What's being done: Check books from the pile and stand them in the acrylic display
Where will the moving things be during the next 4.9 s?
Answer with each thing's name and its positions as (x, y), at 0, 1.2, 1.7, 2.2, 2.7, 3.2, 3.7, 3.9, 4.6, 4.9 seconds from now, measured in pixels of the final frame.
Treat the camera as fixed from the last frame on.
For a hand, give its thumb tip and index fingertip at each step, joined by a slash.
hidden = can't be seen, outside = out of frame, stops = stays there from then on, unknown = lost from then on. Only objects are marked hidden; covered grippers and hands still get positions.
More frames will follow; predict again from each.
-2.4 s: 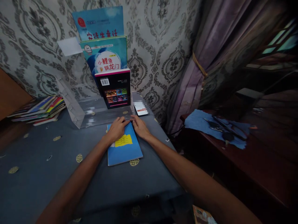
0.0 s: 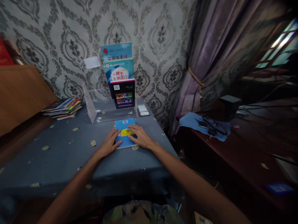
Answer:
blue paperback with yellow heart on the cover: (126, 133) (128, 134) (133, 135) (123, 122) (125, 118) (129, 128) (126, 133) stops
left hand: (121, 140)/(121, 131) (117, 136)/(126, 136) (121, 138)/(126, 131) (115, 122)/(117, 126) (116, 118)/(119, 122) (122, 122)/(121, 123) (119, 127)/(118, 126) (118, 128)/(116, 128) (125, 125)/(127, 122) (125, 125)/(126, 122)
right hand: (128, 136)/(126, 131) (129, 125)/(128, 121) (130, 127)/(129, 123) (135, 119)/(133, 128) (137, 117)/(131, 118) (134, 119)/(134, 123) (135, 124)/(136, 126) (137, 123)/(137, 125) (133, 125)/(129, 122) (133, 125)/(129, 122)

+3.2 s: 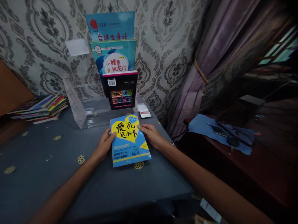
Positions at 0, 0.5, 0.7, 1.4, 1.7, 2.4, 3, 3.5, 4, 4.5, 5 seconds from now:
blue paperback with yellow heart on the cover: (129, 139) (123, 144) (124, 144) (125, 143) (125, 143) (125, 143) (125, 143) (125, 143) (125, 143) (126, 143) (116, 145)
left hand: (118, 131)/(117, 130) (115, 136)/(113, 132) (113, 136)/(111, 135) (122, 132)/(124, 127) (122, 132)/(123, 127) (133, 150)/(133, 142) (133, 165)/(139, 154) (133, 164)/(138, 155) (135, 154)/(136, 148) (134, 146)/(131, 134) (126, 154)/(132, 136)
right hand: (135, 126)/(134, 130) (135, 131)/(137, 133) (138, 129)/(137, 132) (132, 131)/(127, 127) (133, 131)/(127, 127) (132, 130)/(128, 127) (132, 143)/(128, 134) (135, 155)/(129, 137) (136, 160)/(129, 138) (137, 140)/(133, 138) (129, 155)/(120, 149)

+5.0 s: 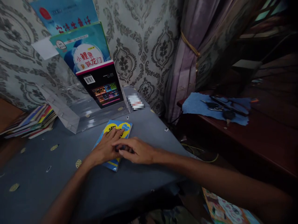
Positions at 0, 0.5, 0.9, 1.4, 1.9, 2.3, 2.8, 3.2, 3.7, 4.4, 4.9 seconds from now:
blue paperback with yellow heart on the cover: (111, 144) (110, 145) (111, 144) (110, 144) (110, 145) (113, 144) (114, 143) (117, 140) stops
left hand: (122, 150)/(125, 132) (130, 131)/(123, 128) (128, 128)/(123, 128) (128, 127)/(124, 130) (129, 129)/(123, 128) (117, 131)/(116, 130) (110, 134)/(108, 132) (113, 135)/(108, 135) (128, 156)/(127, 147) (128, 156)/(126, 149) (126, 155)/(126, 149)
right hand: (121, 152)/(111, 148) (137, 120)/(132, 115) (136, 122)/(130, 116) (136, 122)/(130, 115) (135, 125)/(128, 120) (133, 128)/(128, 125) (129, 126)/(124, 122) (123, 123)/(119, 120) (122, 128)/(119, 122) (123, 138)/(120, 128) (124, 148)/(121, 133)

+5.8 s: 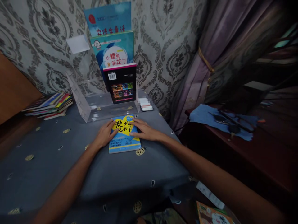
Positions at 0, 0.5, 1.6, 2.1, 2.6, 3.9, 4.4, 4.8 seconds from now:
blue paperback with yellow heart on the cover: (124, 133) (124, 133) (124, 133) (125, 131) (126, 130) (124, 108) (122, 78) (122, 77)
left hand: (117, 129)/(115, 122) (117, 129)/(115, 122) (113, 123)/(111, 119) (112, 123)/(112, 120) (116, 125)/(114, 119) (112, 113)/(115, 106) unknown
right hand: (129, 134)/(128, 123) (125, 133)/(128, 119) (130, 148)/(130, 123) (131, 133)/(133, 116) (133, 127)/(134, 125) (134, 111)/(133, 106) (136, 84)/(133, 76) (135, 80)/(132, 72)

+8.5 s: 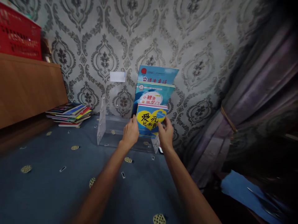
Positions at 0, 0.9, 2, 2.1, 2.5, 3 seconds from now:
left hand: (134, 125)/(135, 115) (127, 119)/(130, 116) (132, 126)/(132, 123) stops
right hand: (158, 122)/(161, 114) (163, 125)/(166, 119) (162, 136)/(162, 128) (160, 135)/(160, 126) (158, 134)/(157, 127) (158, 131)/(160, 121)

